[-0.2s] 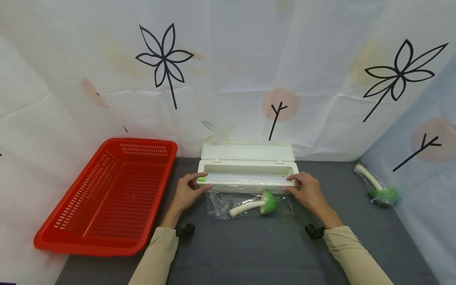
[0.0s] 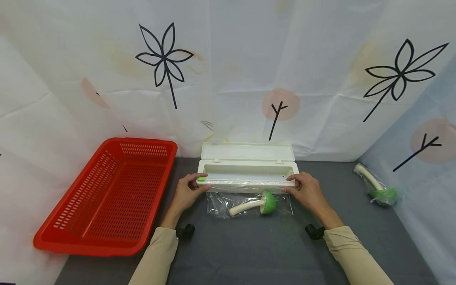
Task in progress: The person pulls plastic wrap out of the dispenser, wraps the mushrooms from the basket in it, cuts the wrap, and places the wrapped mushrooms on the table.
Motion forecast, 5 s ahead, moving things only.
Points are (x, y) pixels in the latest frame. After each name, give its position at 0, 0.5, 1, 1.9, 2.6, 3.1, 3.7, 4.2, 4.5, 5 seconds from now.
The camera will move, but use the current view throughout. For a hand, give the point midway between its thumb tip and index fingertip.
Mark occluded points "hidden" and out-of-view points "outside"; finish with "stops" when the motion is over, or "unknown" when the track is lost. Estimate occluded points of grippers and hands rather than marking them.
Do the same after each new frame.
sheet of clear plastic wrap: (249, 199) (249, 199) (249, 198) (249, 200) (249, 200) (238, 200) (225, 202) (223, 203) (223, 203) (227, 203)
small green slide cutter of the wrap dispenser: (202, 179) (203, 179) (207, 179) (209, 179) (210, 179) (210, 179) (209, 180) (215, 180) (218, 180) (224, 180)
right hand: (285, 187) (285, 186) (285, 187) (286, 188) (280, 182) (235, 180) (213, 180) (211, 183) (212, 181) (218, 180)

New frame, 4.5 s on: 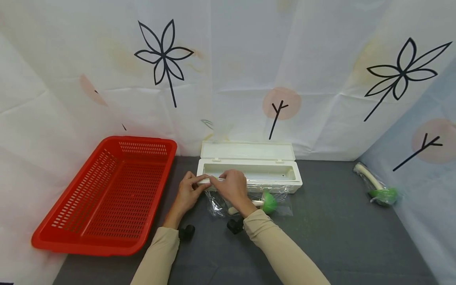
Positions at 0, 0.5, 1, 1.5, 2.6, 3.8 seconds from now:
sheet of clear plastic wrap: (223, 203) (227, 202) (229, 201) (237, 200) (245, 199) (248, 198)
small green slide cutter of the wrap dispenser: (218, 179) (224, 179) (222, 178) (231, 179) (243, 179) (268, 179)
right hand: (212, 181) (217, 179) (218, 179) (226, 180) (242, 181) (267, 181)

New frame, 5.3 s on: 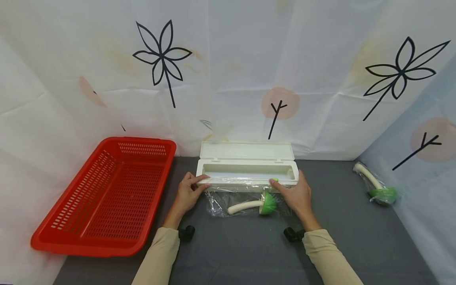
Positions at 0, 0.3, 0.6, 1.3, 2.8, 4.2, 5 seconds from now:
small green slide cutter of the wrap dispenser: (273, 180) (286, 180) (289, 180) (297, 180) stops
left hand: (208, 182) (208, 182) (208, 183) (200, 185) (211, 194) (208, 202) (212, 201)
right hand: (282, 175) (290, 174) (295, 174) (286, 190) (286, 196) (290, 201) (287, 203)

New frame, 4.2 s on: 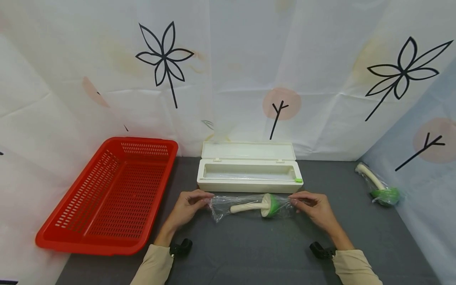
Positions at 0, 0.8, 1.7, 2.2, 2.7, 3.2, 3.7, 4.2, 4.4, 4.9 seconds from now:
left hand: (210, 201) (213, 201) (226, 214) (230, 217) (234, 220) (239, 207) stops
right hand: (292, 202) (289, 203) (279, 210) stops

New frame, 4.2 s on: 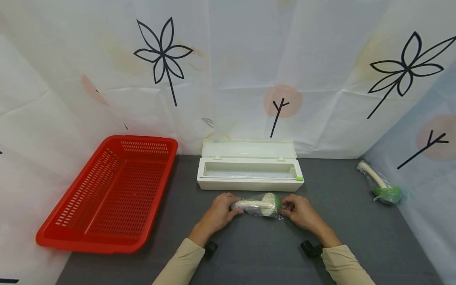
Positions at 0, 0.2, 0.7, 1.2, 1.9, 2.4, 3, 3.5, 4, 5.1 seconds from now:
left hand: (242, 207) (241, 209) (241, 209) (241, 210) (240, 210) (240, 211) (241, 210) (239, 210) (225, 209) (221, 215)
right hand: (280, 211) (280, 211) (280, 210) (279, 214) (283, 212) (280, 215) (280, 207) (276, 208) (270, 207) (276, 212)

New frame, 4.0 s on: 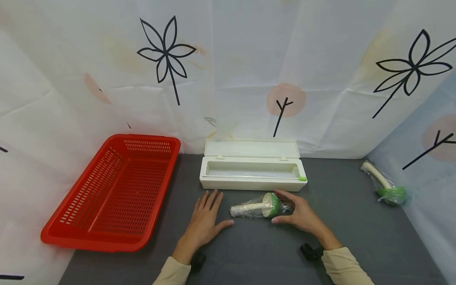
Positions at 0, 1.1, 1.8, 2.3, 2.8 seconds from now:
toy mushroom with green cap and white stem: (260, 207) (266, 211) (341, 215) (358, 186) (353, 181)
sheet of clear plastic wrap: (259, 207) (264, 212) (338, 214) (357, 185) (352, 180)
right hand: (273, 207) (279, 212) (358, 222) (373, 194) (361, 187)

